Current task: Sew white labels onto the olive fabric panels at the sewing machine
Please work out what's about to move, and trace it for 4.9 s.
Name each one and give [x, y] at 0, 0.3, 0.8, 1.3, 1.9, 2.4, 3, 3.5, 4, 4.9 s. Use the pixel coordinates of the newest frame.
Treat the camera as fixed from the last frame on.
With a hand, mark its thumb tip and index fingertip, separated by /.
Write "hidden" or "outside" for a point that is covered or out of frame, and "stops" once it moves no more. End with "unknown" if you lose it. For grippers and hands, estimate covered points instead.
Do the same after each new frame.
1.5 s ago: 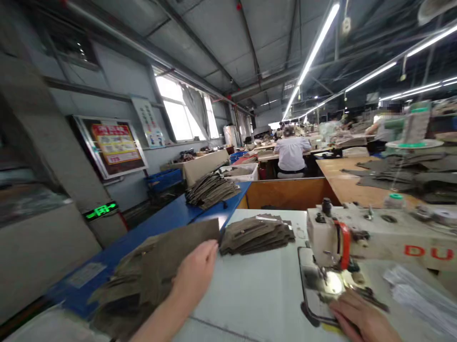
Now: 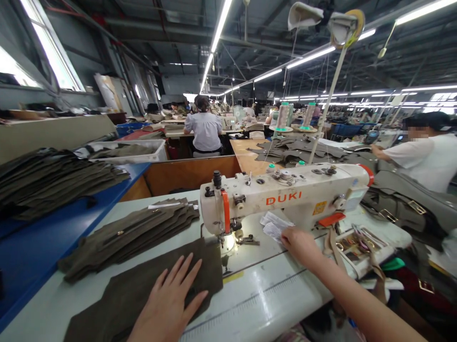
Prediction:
olive fabric panel with zipper: [145, 294] [143, 297] [131, 313] [137, 310] [142, 305] [142, 304] [156, 289] [161, 279] [161, 275] [131, 318]
white label: hidden [276, 227] [212, 278] [215, 272] [203, 270] [202, 270] [204, 260] [208, 254] [208, 252] [196, 272]
left hand: [204, 291]/[201, 262] [201, 289]/[203, 259] [195, 282]/[207, 280] [209, 276]/[215, 281] [211, 271]/[219, 274] [214, 278]/[221, 271] [219, 277]/[225, 257] [221, 271]/[226, 253] [220, 270]/[226, 253] [204, 298]/[214, 270]
right hand: [285, 237]/[283, 243] [284, 235]/[281, 240] [225, 271]/[219, 275] [223, 323]/[213, 295] [222, 327]/[212, 296] [228, 294]/[217, 284] [227, 263]/[225, 262] [229, 256]/[227, 260] [229, 255]/[226, 256] [228, 264]/[225, 269]

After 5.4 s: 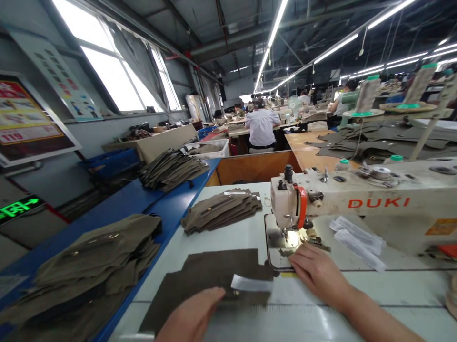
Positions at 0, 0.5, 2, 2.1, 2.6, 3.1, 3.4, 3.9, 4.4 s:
olive fabric panel with zipper: [204, 288] [209, 204] [216, 206] stops
olive fabric panel with zipper: [100, 245] [100, 245] [137, 282] [171, 298] [221, 281] [228, 259] stops
white label: [251, 284] [237, 200] hidden hidden hidden hidden hidden hidden hidden
left hand: [208, 307]/[226, 290] [220, 207]/[224, 198] [194, 257]/[202, 259] [227, 275]/[234, 282] [265, 280]/[268, 263] [269, 263]/[268, 243] stops
right hand: [293, 262]/[288, 267] [295, 260]/[287, 265] [292, 265]/[287, 265] [292, 265]/[287, 267] [290, 298]/[279, 293] [356, 252]/[347, 250] [368, 253]/[364, 259] [367, 248]/[364, 256] [366, 242]/[364, 250]

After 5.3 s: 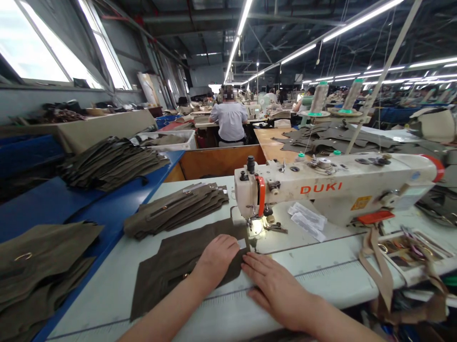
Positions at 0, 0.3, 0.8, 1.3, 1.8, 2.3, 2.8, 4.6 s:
olive fabric panel with zipper: [186, 263] [186, 263] [186, 264] [185, 263] [188, 263] [196, 252] [197, 246] [140, 273]
white label: [241, 244] [241, 244] [231, 239] [244, 241] [233, 242] [236, 233] [237, 229] hidden
left hand: [234, 247]/[238, 254] [237, 247]/[241, 253] [239, 245]/[242, 251] [238, 249]/[244, 251] [239, 256]/[249, 246] [246, 247]/[252, 237] [245, 243]/[252, 234] [123, 265]/[140, 252]
right hand: [247, 295]/[238, 268] [248, 296]/[239, 267] [250, 297]/[239, 267] [252, 288]/[241, 266] [252, 248]/[249, 246] [256, 238]/[252, 239] [255, 236]/[253, 238] [255, 249]/[250, 254]

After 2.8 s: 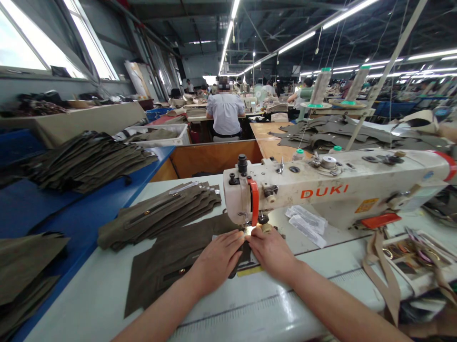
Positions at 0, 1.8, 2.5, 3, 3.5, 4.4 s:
olive fabric panel with zipper: [183, 259] [101, 306] [144, 216] [150, 213] stops
olive fabric panel with zipper: [23, 261] [23, 261] [23, 261] outside outside [166, 282]
left hand: [238, 252]/[247, 241] [86, 292]/[111, 271] [141, 234]/[138, 222] outside [175, 289]/[184, 281] [226, 271]/[226, 245]
right hand: [250, 243]/[247, 245] [249, 260]/[244, 265] [250, 265]/[244, 264] [249, 268]/[244, 266] [248, 265]/[244, 264] [250, 299]/[239, 288]

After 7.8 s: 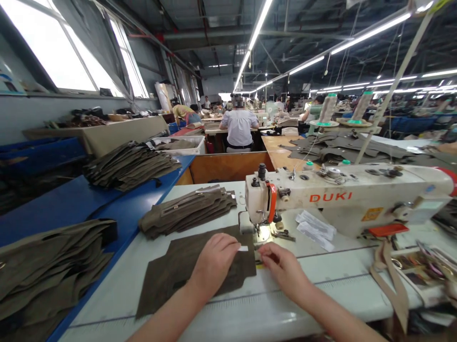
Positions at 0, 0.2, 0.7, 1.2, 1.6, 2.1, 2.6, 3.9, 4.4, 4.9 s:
olive fabric panel with zipper: [191, 268] [192, 267] [192, 267] [191, 265] [191, 265] [196, 266] [206, 256] [207, 248] [199, 260] [194, 275]
white label: [242, 248] [248, 250] [238, 248] [237, 248] [237, 248] [237, 246] [244, 240] [244, 231] [239, 241] [236, 249]
left hand: [238, 249]/[243, 251] [242, 249]/[248, 251] [246, 256]/[250, 261] [246, 253]/[250, 258] [245, 258]/[252, 259] [247, 261]/[255, 248] [253, 253]/[260, 241] [255, 244]/[260, 235] [251, 255]/[258, 242] [246, 268]/[254, 252]
right hand: [261, 260]/[256, 258] [261, 282]/[249, 271] [258, 292]/[247, 275] [258, 291]/[247, 274] [259, 285]/[249, 274] [258, 256]/[255, 251] [263, 245]/[260, 245] [264, 244]/[262, 246] [263, 249]/[260, 252] [260, 257]/[254, 257]

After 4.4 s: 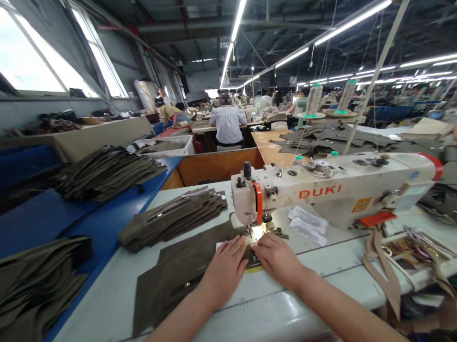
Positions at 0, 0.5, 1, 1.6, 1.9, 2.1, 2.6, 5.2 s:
olive fabric panel with zipper: [187, 271] [180, 291] [193, 269] [196, 261] [197, 260] [196, 260] [195, 254] [163, 217]
olive fabric panel with zipper: [32, 259] [32, 259] [32, 259] [32, 259] [32, 259] [32, 259] [32, 259] outside
white label: [231, 244] [228, 253] [235, 243] [236, 238] [236, 237] [235, 237] [234, 231] hidden
left hand: [244, 258]/[251, 243] [239, 273]/[246, 254] [245, 262]/[251, 245] [246, 255]/[251, 240] [246, 254]/[252, 239] [247, 253]/[251, 238] [244, 248]/[248, 236] [88, 244]/[100, 251]
right hand: [256, 251]/[253, 254] [253, 260]/[247, 260] [255, 248]/[252, 250] [256, 244]/[254, 245] [256, 244]/[254, 246] [256, 245]/[254, 246] [257, 246]/[256, 249] [250, 269]/[244, 271]

